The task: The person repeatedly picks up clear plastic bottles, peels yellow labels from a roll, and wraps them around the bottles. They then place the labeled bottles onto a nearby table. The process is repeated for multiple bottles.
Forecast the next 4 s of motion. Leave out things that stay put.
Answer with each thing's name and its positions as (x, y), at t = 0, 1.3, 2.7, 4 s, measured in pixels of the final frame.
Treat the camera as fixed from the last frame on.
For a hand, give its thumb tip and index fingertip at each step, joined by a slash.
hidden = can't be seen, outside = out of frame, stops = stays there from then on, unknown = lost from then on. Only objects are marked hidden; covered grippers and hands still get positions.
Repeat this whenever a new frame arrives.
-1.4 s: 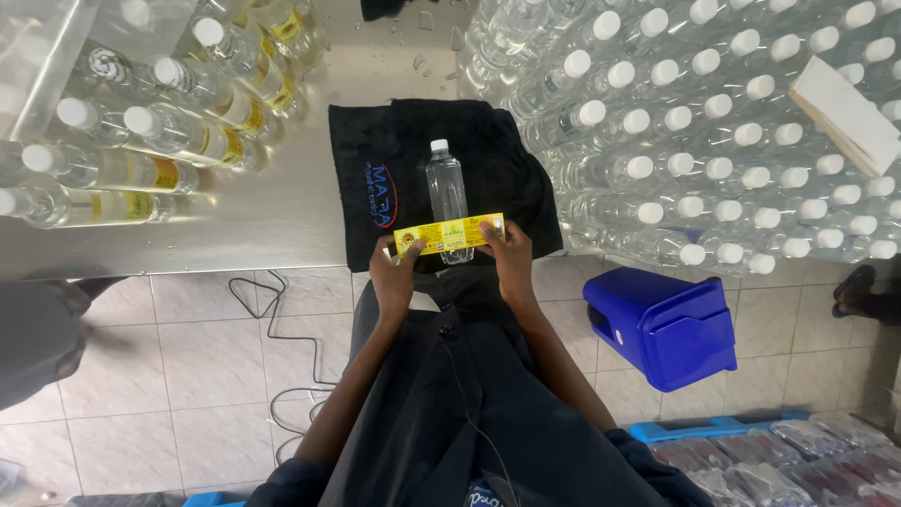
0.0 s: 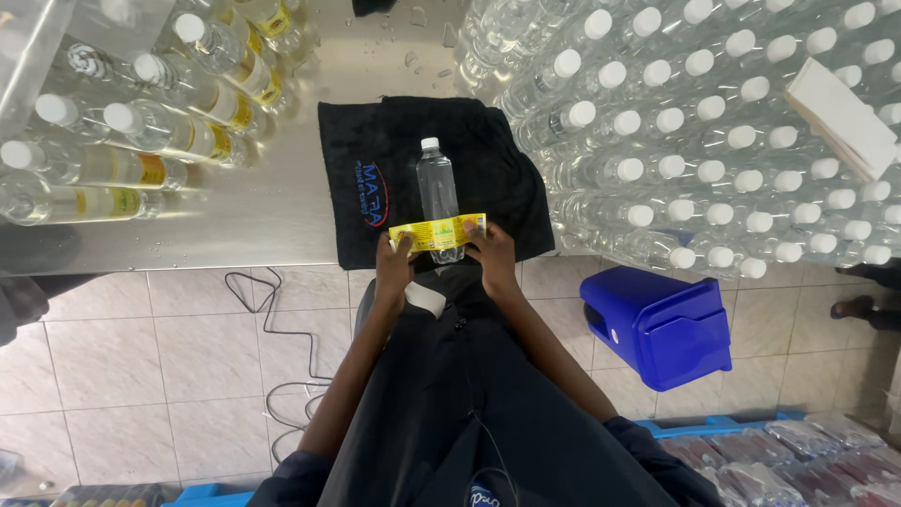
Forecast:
clear plastic bottle with white cap: (439, 200) (431, 192) (299, 248) hidden
yellow label: (439, 232) (420, 222) (289, 270) hidden
white backing paper strip: (424, 297) (424, 293) (298, 268) (619, 229)
left hand: (408, 234)/(402, 238) (410, 223)/(405, 225) (320, 260)/(268, 232) (598, 184)/(605, 150)
right hand: (464, 222)/(466, 227) (435, 201)/(426, 208) (295, 278)/(287, 218) (627, 246)/(604, 233)

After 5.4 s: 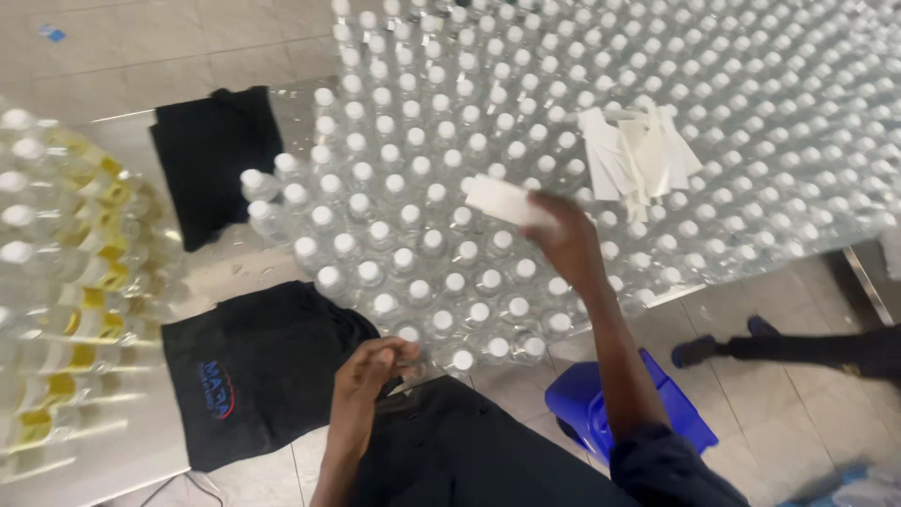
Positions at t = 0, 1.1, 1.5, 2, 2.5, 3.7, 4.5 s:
clear plastic bottle with white cap: hidden (296, 369) (223, 399) (170, 406) stops
yellow label: (504, 203) (166, 446) (186, 434) (176, 465) (156, 456) (195, 453) (185, 445)
white backing paper strip: (504, 203) (166, 446) (186, 434) (176, 465) (152, 453) (181, 435) (174, 421)
left hand: (389, 352)/(404, 343) (146, 455)/(154, 437) (166, 444)/(179, 432) (121, 449)/(143, 433) (132, 450)/(148, 437) (178, 436)/(179, 430) (134, 421)/(151, 408)
right hand: (524, 230)/(533, 196) (265, 323)/(277, 325) (186, 363)/(199, 348) (148, 438)/(150, 395) (135, 462)/(131, 432) (176, 428)/(177, 423) (266, 389)/(270, 379)

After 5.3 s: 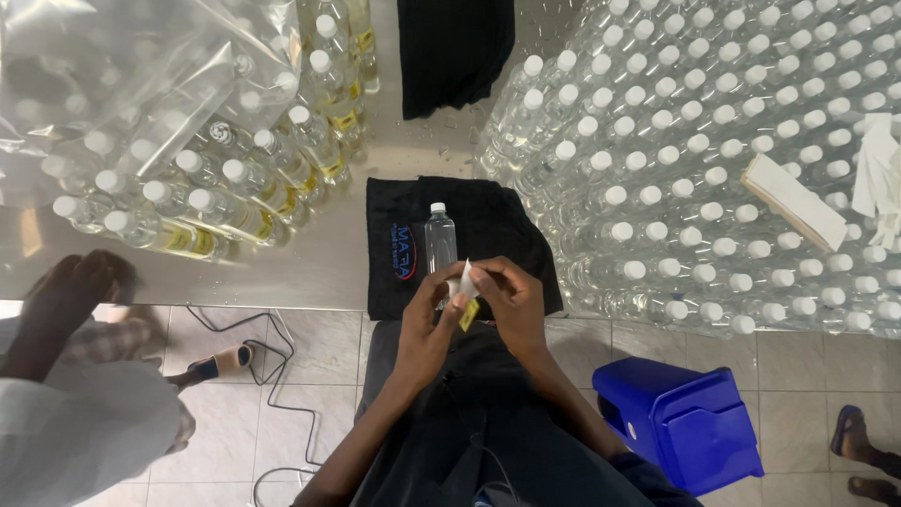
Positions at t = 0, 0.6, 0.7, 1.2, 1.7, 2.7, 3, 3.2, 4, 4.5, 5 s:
yellow label: (467, 304) (463, 237) (467, 268) (477, 304) (450, 313) (462, 282) (448, 283) stops
white backing paper strip: (463, 283) (468, 283) (475, 268) (458, 271) (431, 266) (362, 294) (387, 318) (399, 364) (413, 362) (416, 362) (423, 361)
left hand: (461, 295)/(463, 265) (407, 256)/(412, 256) (390, 251)/(397, 250) (477, 297)/(442, 231) (428, 243)/(439, 249) (384, 288)/(387, 277) (414, 296)/(409, 305) (410, 288)/(405, 297) stops
right hand: (474, 269)/(470, 267) (493, 276)/(488, 272) (506, 267)/(502, 264) (484, 271)/(481, 266) (481, 271)/(474, 255) (517, 268)/(516, 264) (494, 277)/(494, 275) (485, 283)/(490, 279) (474, 286)/(491, 286) stops

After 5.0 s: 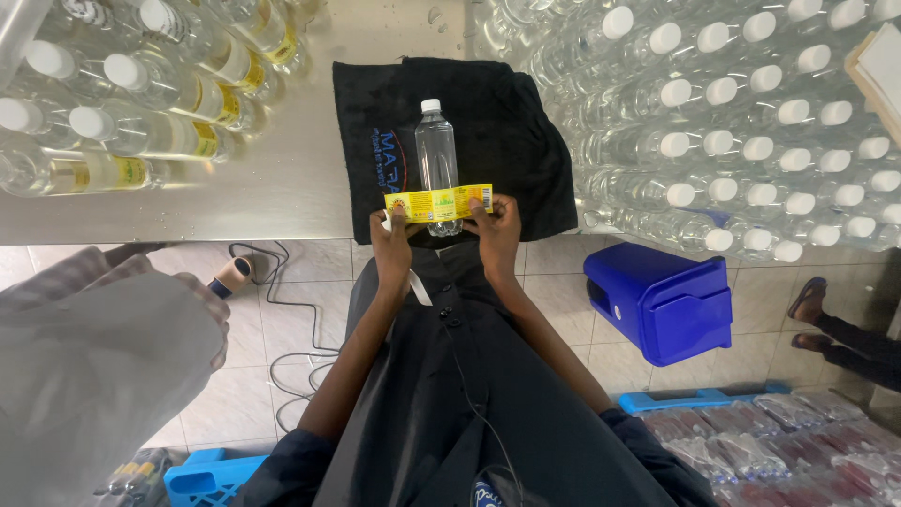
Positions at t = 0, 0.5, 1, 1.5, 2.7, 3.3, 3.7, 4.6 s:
clear plastic bottle with white cap: (438, 168) (438, 168) (431, 162) (412, 165) (379, 206) (207, 164) hidden hidden
yellow label: (439, 204) (431, 200) (426, 196) (407, 198) (377, 230) (238, 171) hidden hidden
white backing paper strip: (418, 287) (419, 285) (415, 281) (394, 280) (403, 241) (317, 326) (444, 236) outside
left hand: (397, 210)/(391, 210) (398, 208)/(396, 212) (400, 199)/(398, 203) (390, 197)/(386, 201) (407, 238)/(366, 199) (247, 274)/(263, 264) (416, 163)/(429, 183) (699, 198)/(697, 166)
right hand: (473, 200)/(486, 199) (467, 200)/(483, 189) (447, 181)/(460, 166) (416, 180)/(412, 175) (383, 239)/(372, 185) (242, 177)/(235, 118) (428, 214)/(421, 186) outside

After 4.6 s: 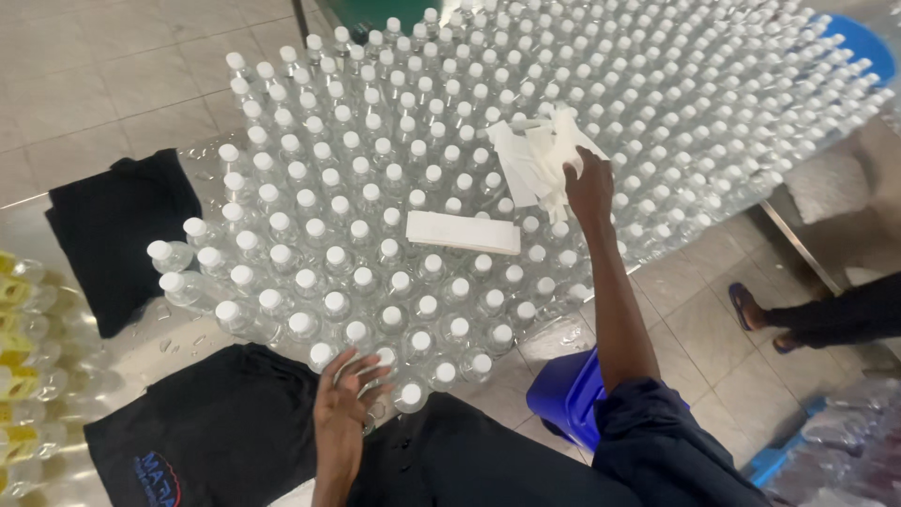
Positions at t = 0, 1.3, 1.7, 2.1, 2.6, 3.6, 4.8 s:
clear plastic bottle with white cap: hidden (337, 372) (314, 428) (243, 433) (149, 470) stops
yellow label: hidden (264, 422) outside outside outside outside outside
white backing paper strip: hidden (264, 422) outside outside outside outside (198, 447)
left hand: (349, 379)/(354, 351) (235, 432)/(238, 427) outside outside outside outside outside
right hand: (568, 164)/(579, 146) (334, 389)/(330, 359) (276, 427)/(298, 407) (194, 407)/(223, 397) (81, 502)/(80, 480) outside (221, 434)/(224, 431)

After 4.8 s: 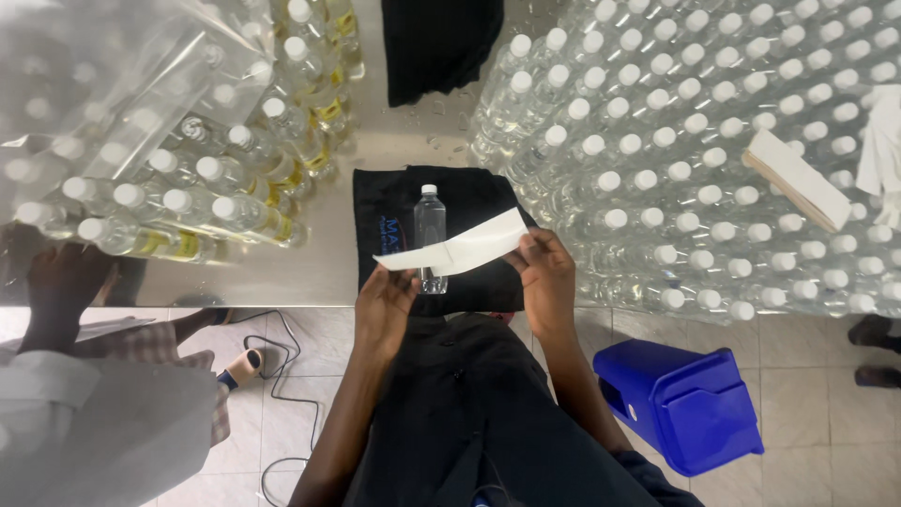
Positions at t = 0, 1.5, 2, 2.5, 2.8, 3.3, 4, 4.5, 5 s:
yellow label: (420, 258) (471, 294) (433, 259) (447, 307) (451, 305) (432, 244) (422, 240) (430, 278) (432, 268)
white backing paper strip: (486, 239) (487, 253) (461, 241) (448, 269) (467, 297) (541, 254) (487, 243) (486, 260) (501, 233)
left hand: (384, 268)/(395, 255) (447, 263)/(451, 251) (419, 265)/(426, 246) (429, 292)/(442, 249) (411, 269)/(418, 263) (401, 256)/(390, 260) (438, 286)/(435, 261) (403, 267)/(401, 260) (402, 264)/(395, 272)
right hand: (525, 240)/(524, 239) (501, 241)/(494, 239) (460, 286)/(450, 249) (454, 291)/(442, 266) (473, 308)/(460, 294) (511, 274)/(491, 245) (446, 267)/(445, 269) (474, 301)/(477, 299) (475, 261)/(481, 257)

